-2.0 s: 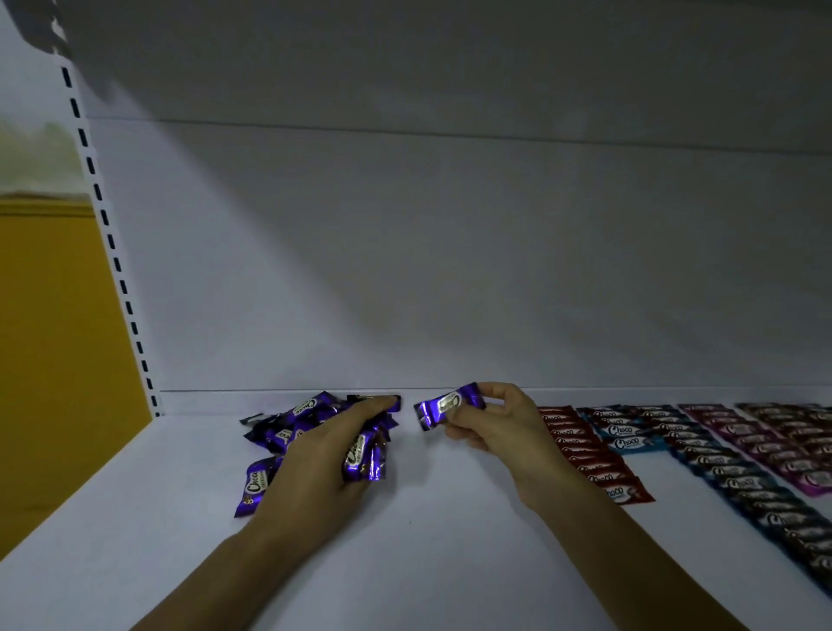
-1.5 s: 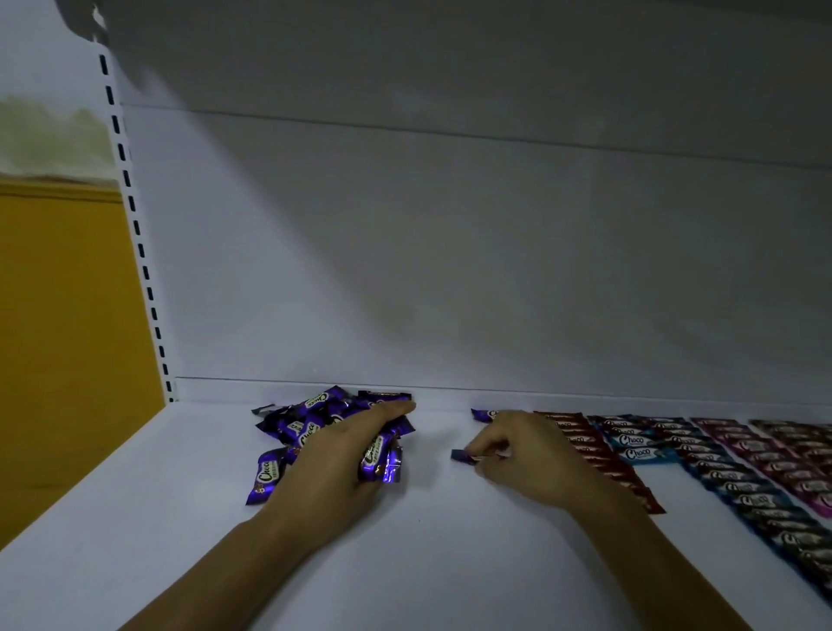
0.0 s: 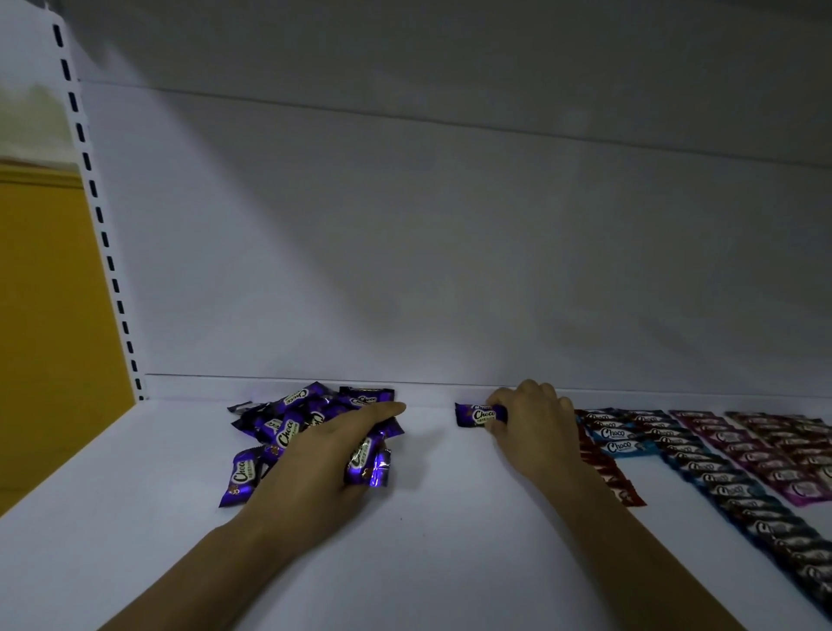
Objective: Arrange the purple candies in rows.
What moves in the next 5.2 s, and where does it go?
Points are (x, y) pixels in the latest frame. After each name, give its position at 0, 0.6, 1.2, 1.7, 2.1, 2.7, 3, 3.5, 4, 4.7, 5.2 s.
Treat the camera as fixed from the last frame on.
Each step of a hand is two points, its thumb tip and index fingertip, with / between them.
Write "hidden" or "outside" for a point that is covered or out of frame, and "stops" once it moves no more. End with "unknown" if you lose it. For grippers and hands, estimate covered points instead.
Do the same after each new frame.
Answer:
purple candy: hidden (357, 437) (389, 406) (389, 416) (490, 427) (483, 423) (483, 423) (470, 424) stops
purple candy: hidden hidden hidden hidden hidden hidden hidden (390, 422) (393, 405) (457, 374) (452, 458)
handful of purple candies: (368, 461) (343, 413) (340, 419) (342, 414) (361, 427) (358, 425) (357, 420) (365, 433) (344, 424) (370, 454) (380, 471)
left hand: (366, 471)/(405, 404) (373, 405)/(365, 372) (368, 404)/(374, 399) (375, 418)/(374, 394) (391, 434)/(391, 403) (386, 434)/(386, 404) (385, 429)/(385, 400) (397, 445)/(398, 373) (376, 426)/(380, 415) (365, 463)/(396, 432) (368, 485)/(405, 449)
right hand: (486, 407)/(486, 392) (374, 443)/(370, 446) (422, 402)/(411, 402) (402, 426)/(401, 411) (502, 414)/(493, 417) (485, 411)/(484, 396) (487, 410)/(484, 395) (396, 416)/(390, 442) (415, 392)/(403, 399) (463, 381)/(454, 375) (455, 454)/(457, 440)

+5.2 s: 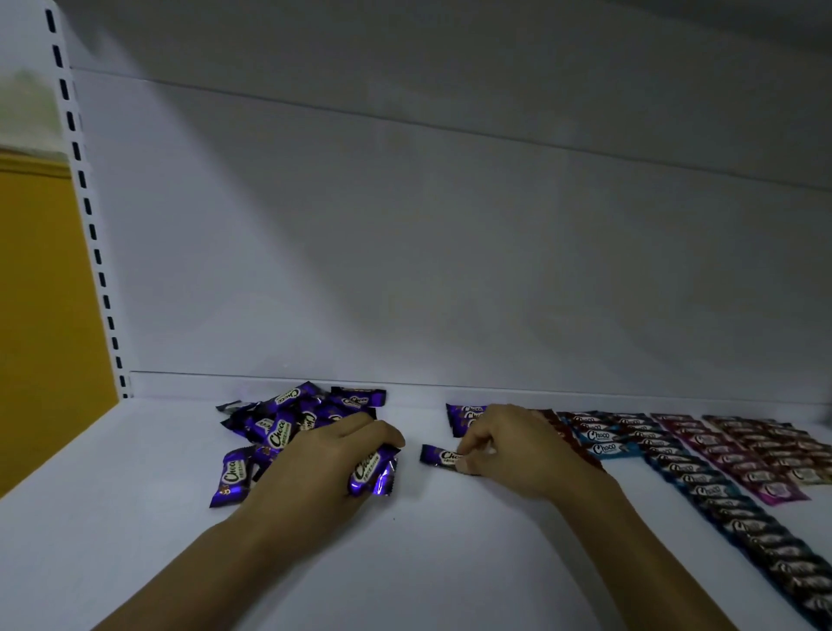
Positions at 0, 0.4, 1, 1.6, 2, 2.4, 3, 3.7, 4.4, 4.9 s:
purple candy: (446, 458) (479, 440) (473, 436) (483, 433) stops
purple candy: hidden hidden hidden (393, 395) (453, 419) (474, 423) (480, 446) (490, 444) stops
purple candy: hidden hidden hidden hidden hidden hidden hidden (389, 444) (456, 409) (453, 478)
purple candy: hidden hidden hidden hidden hidden hidden hidden hidden (413, 442) (436, 424)
handful of purple candies: (373, 471) (377, 477) (375, 469) (361, 443) (357, 446) (370, 458) (375, 460) (363, 479) (386, 453) (399, 434)
left hand: (361, 485)/(399, 449) (352, 495)/(403, 455) (362, 481)/(403, 438) (363, 446)/(384, 386) (358, 449)/(379, 417) (377, 462)/(398, 436) (387, 457)/(405, 436) (383, 390)/(402, 398) (408, 446)/(417, 451) (421, 424)/(429, 427)
right hand: (447, 455)/(448, 441) (480, 432)/(479, 415) (466, 417)/(469, 415) (378, 409)/(391, 409) (463, 420)/(446, 418) (473, 419)/(472, 411) (481, 420)/(476, 405) (370, 459)/(388, 472) (454, 410)/(445, 417) (476, 442)/(461, 438)

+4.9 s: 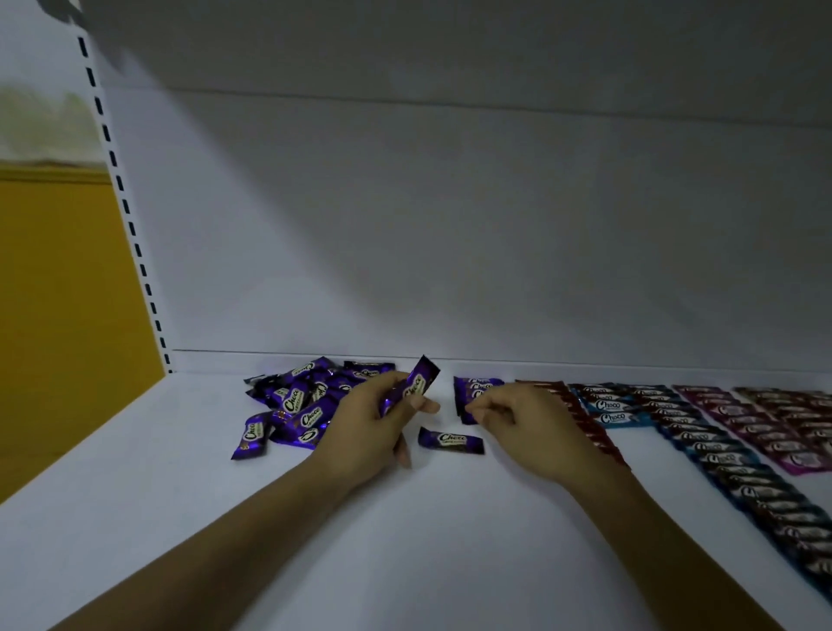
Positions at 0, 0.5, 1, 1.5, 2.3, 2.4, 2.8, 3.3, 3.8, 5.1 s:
purple candy: (451, 441) (490, 422) (486, 420) stops
purple candy: (416, 384) (432, 381) (430, 374) (444, 374) (492, 428) (491, 426) (486, 420) stops
purple candy: hidden hidden hidden (404, 385) (430, 388) (435, 391) (442, 384) (484, 377) (497, 438) (494, 436)
left hand: (415, 389)/(423, 392) (429, 391)/(428, 395) (433, 392)/(435, 398) (443, 386)/(434, 416) (427, 393)/(437, 371) (431, 401)/(431, 371) (440, 410)/(435, 390) (451, 424)/(444, 404) (441, 425)/(443, 408) (474, 471)/(466, 416)
right hand: (473, 408)/(459, 405) (490, 405)/(489, 391) (489, 410)/(490, 395) (464, 371)/(454, 373) (491, 415)/(489, 409) (492, 416)/(492, 409) (454, 394)/(447, 388) (472, 385)/(469, 382) (483, 442)/(482, 426) (492, 447)/(512, 418)

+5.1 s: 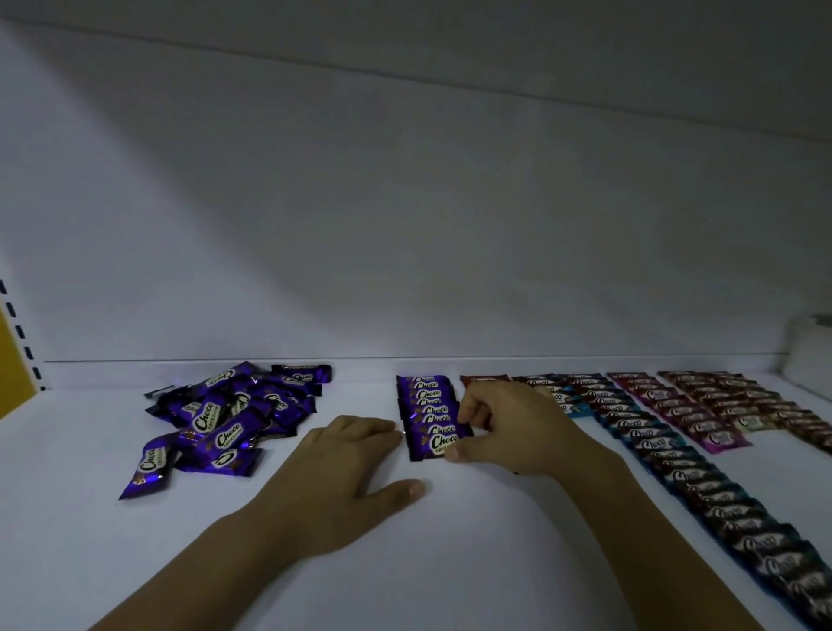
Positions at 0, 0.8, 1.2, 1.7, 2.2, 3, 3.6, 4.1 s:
purple candy: hidden hidden hidden (381, 395) (399, 381) (430, 482) (444, 453) hidden
handful of purple candies: hidden (245, 396) (254, 387) (352, 417) (338, 417) (362, 428) (357, 431) (353, 449)
left hand: (420, 484)/(411, 420) (312, 421)/(266, 384) (260, 391)/(250, 352) (385, 425)/(390, 361) (369, 418)/(372, 391) (392, 431)/(393, 412) (389, 427)/(389, 409) (349, 373)/(385, 406)
right hand: (439, 453)/(458, 418) (337, 449)/(336, 400) (341, 453)/(337, 416) (389, 401)/(385, 412) (407, 389)/(403, 379) (423, 481)/(434, 467) (438, 448)/(447, 422) (352, 482)/(369, 466)

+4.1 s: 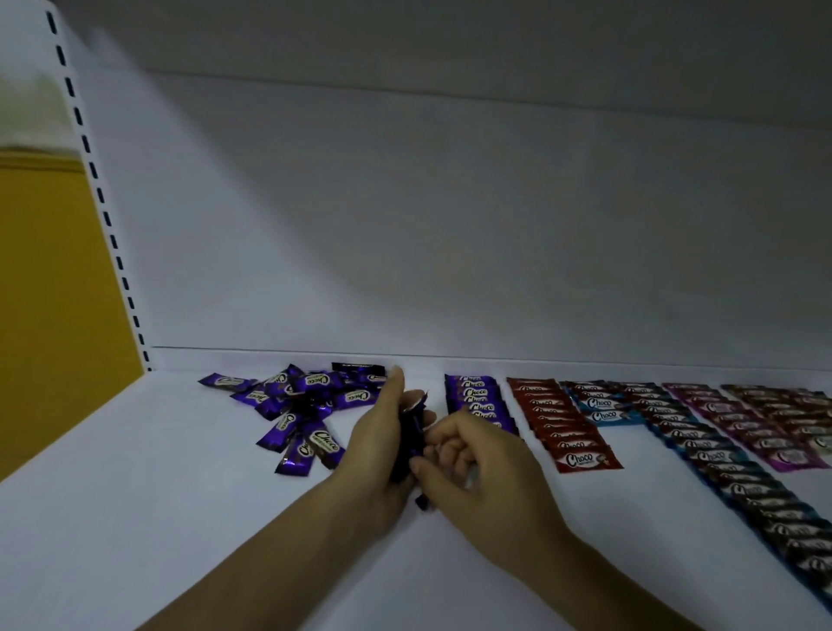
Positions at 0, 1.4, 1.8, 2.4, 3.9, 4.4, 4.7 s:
purple candy: (415, 440) (500, 466) (498, 461) (497, 459) (497, 459) (497, 459) hidden
purple candy: hidden hidden hidden (469, 426) (499, 474) stops
purple candy: hidden hidden hidden hidden (424, 439) (481, 413) (481, 419)
handful of purple candies: (406, 436) (425, 422) (420, 415) (413, 416) (389, 402) (403, 397) (405, 399)
left hand: (404, 366)/(435, 398) (425, 411)/(443, 386) (437, 411)/(433, 383) (463, 417)/(445, 421) (431, 392)/(425, 399) (445, 391)/(443, 398) (450, 401)/(437, 408)
right hand: (406, 463)/(421, 449) (505, 460)/(496, 451) (499, 442)/(495, 429) (491, 418)/(485, 401) (474, 449)/(482, 445) (501, 417)/(509, 433) (488, 429)/(478, 425)

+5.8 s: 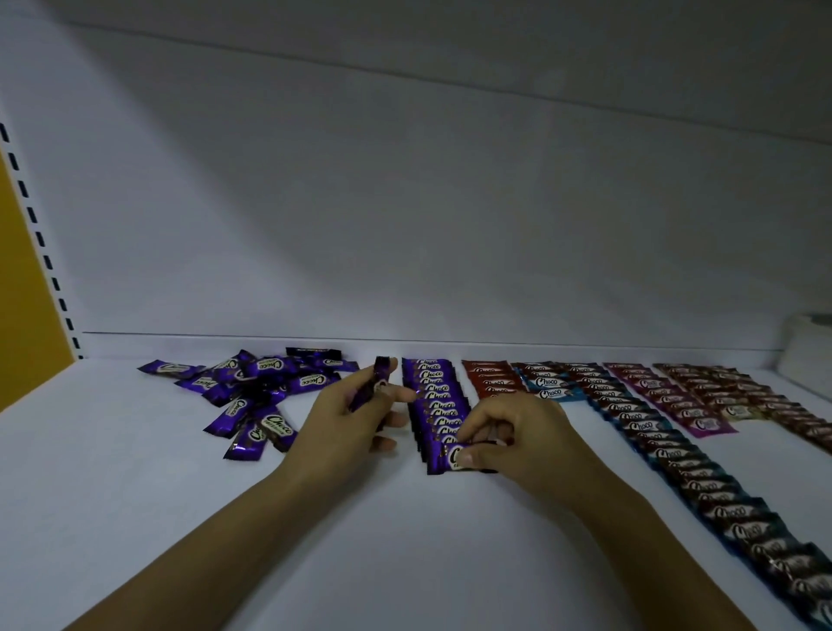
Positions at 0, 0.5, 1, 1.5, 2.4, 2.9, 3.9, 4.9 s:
purple candy: hidden (434, 410) (426, 358) (461, 437) (461, 471) stops
purple candy: hidden hidden hidden hidden hidden (416, 406) (448, 407) (464, 479)
handful of purple candies: (372, 384) (391, 417) (397, 379) (364, 391) (381, 409) (391, 427) (388, 423) (387, 443)
left hand: (391, 384)/(406, 367) (444, 415)/(439, 425) (412, 384)/(418, 403) (376, 399)/(388, 348) (395, 380)/(420, 379) (419, 363)/(452, 361) (401, 398)/(409, 413) (384, 371)/(420, 355)
right hand: (447, 458)/(452, 441) (451, 401)/(443, 407) (461, 405)/(446, 378) (464, 440)/(463, 433) (449, 463)/(453, 438) (424, 420)/(415, 418) (451, 414)/(442, 386) (456, 473)/(460, 447)

